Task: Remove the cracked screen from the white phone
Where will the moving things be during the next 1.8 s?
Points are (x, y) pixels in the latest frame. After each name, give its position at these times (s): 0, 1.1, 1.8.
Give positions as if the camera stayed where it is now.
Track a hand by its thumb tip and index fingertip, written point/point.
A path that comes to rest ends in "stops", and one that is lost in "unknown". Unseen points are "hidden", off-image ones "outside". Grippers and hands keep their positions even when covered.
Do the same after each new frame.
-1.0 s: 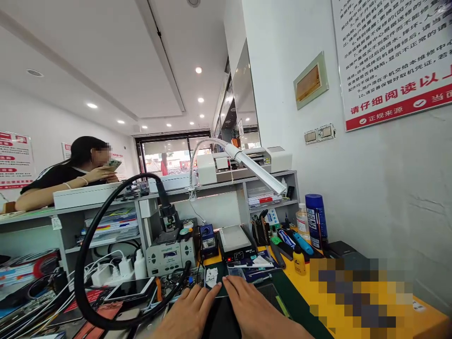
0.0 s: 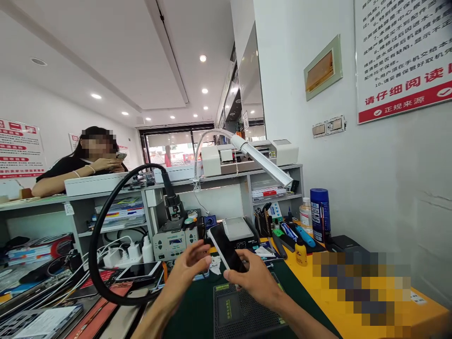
white phone: (227, 249) (211, 244) (211, 246)
left hand: (209, 253)/(205, 239) (207, 238)/(215, 238) (204, 240)/(215, 241)
right hand: (225, 272)/(229, 256) (218, 268)/(219, 261) (212, 269)/(223, 268)

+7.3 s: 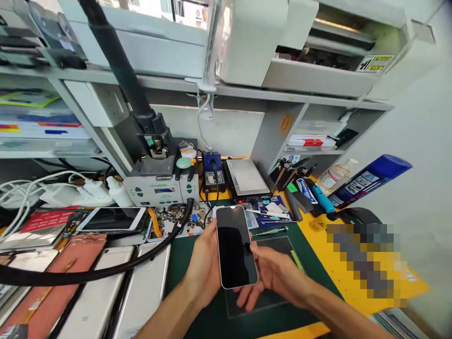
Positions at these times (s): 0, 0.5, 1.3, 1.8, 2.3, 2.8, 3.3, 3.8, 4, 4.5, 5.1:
white phone: (235, 247) (237, 257) (230, 248) (226, 248) (221, 248) (210, 247) (165, 239) (147, 242) (154, 240) stops
small white wipe: hidden hidden hidden hidden hidden hidden hidden (218, 227) (218, 227) (217, 219) (216, 203)
left hand: (220, 216)/(241, 220) (221, 226)/(248, 233) (212, 228)/(238, 226) (206, 229)/(232, 225) (201, 232)/(227, 225) (186, 233)/(217, 225) (119, 238)/(159, 220) (98, 242)/(139, 221) (111, 238)/(149, 217) (112, 240)/(151, 212) (112, 238)/(151, 210)
right hand: (250, 244)/(233, 273) (259, 285)/(246, 291) (241, 273)/(237, 281) (240, 273)/(240, 277) (233, 270)/(233, 272) (226, 265)/(226, 271) (200, 259)/(201, 265) (228, 235)/(228, 237) (232, 232)/(232, 232) (217, 224)/(220, 222) (218, 204)/(220, 198)

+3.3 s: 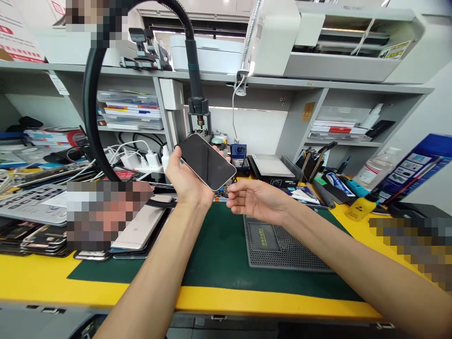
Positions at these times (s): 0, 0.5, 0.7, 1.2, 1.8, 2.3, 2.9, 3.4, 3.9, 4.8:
white phone: (206, 161) (193, 160) (197, 163) (199, 163) (198, 164) (201, 164) (208, 167) stops
small white wipe: hidden (242, 192) (242, 192) (241, 190) (241, 176) (246, 185) (244, 189) (241, 177) stops
left hand: (180, 146)/(205, 143) (168, 144)/(192, 141) (175, 146)/(197, 142) (176, 145)/(199, 142) (175, 146)/(198, 142) (179, 147)/(203, 144) (188, 147)/(211, 146) (191, 149)/(214, 149) (189, 147)/(213, 147) (191, 146)/(216, 147)
right hand: (229, 189)/(230, 192) (252, 199)/(252, 201) (256, 198)/(256, 200) (241, 195)/(244, 195) (243, 176)/(245, 174) (241, 180)/(245, 180) (256, 186)/(262, 187) (239, 176)/(239, 177) (243, 199)/(249, 201) (255, 193)/(251, 198)

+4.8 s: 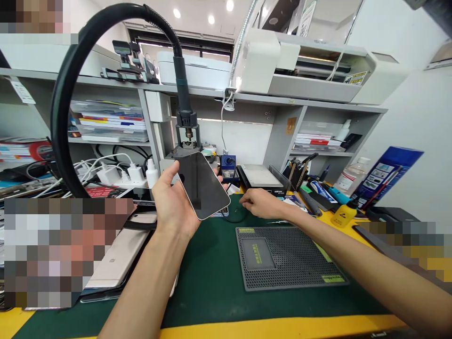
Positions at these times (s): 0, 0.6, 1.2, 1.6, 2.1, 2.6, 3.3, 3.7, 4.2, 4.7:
white phone: (202, 186) (264, 231) (275, 204) (286, 185) (290, 182) (285, 200) (272, 161) (292, 203) (294, 204) (265, 164)
left hand: (180, 163)/(206, 163) (248, 199)/(271, 209) (253, 188)/(265, 194) (241, 190)/(247, 196) (249, 194)/(257, 197) (275, 203)/(274, 206) (255, 195)/(254, 197) (258, 193)/(256, 181) (257, 193)/(258, 181) (247, 191)/(239, 186)
right hand: (247, 206)/(243, 211) (286, 225)/(271, 218) (288, 216)/(271, 204) (302, 181)/(279, 189) (313, 180)/(282, 183) (318, 207)/(269, 202) (289, 157)/(268, 164) (329, 205)/(273, 205) (338, 213)/(275, 206) (266, 163)/(266, 167)

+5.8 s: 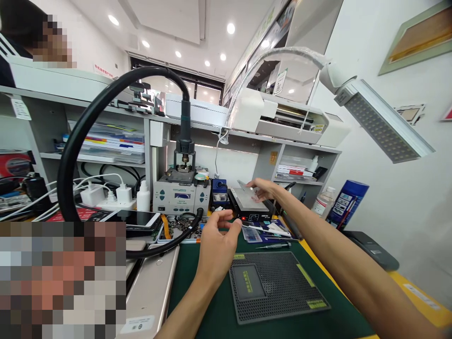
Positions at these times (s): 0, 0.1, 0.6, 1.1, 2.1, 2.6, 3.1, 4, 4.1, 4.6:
white phone: (249, 190) (248, 185) (266, 221) (278, 232) (248, 193) (248, 195) stops
left hand: (239, 216)/(232, 213) (237, 217)/(233, 213) (252, 250)/(257, 211) (258, 253)/(265, 217) (242, 236)/(244, 213) (243, 236)/(244, 214) (243, 235)/(246, 215) (236, 224)/(239, 220) (235, 223)/(237, 219) (226, 216)/(221, 214)
right hand: (246, 185)/(246, 188) (250, 180)/(247, 186) (284, 216)/(256, 217) (301, 236)/(268, 231) (248, 195)/(250, 193) unknown

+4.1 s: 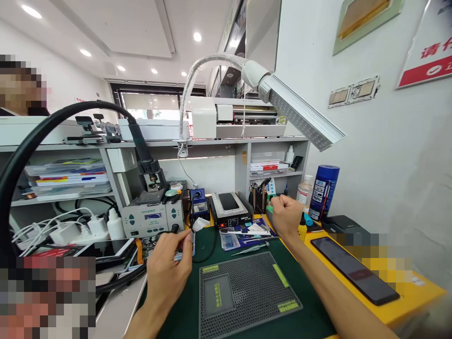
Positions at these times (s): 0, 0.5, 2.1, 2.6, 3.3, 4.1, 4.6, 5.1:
left hand: (190, 239)/(192, 234) (177, 234)/(176, 232) unknown
right hand: (275, 200)/(286, 212) (281, 193)/(274, 200) (235, 229)/(234, 231) (219, 252)/(224, 260) (214, 248)/(221, 267) (214, 251)/(227, 266) (214, 254)/(231, 266) (213, 261)/(224, 271)

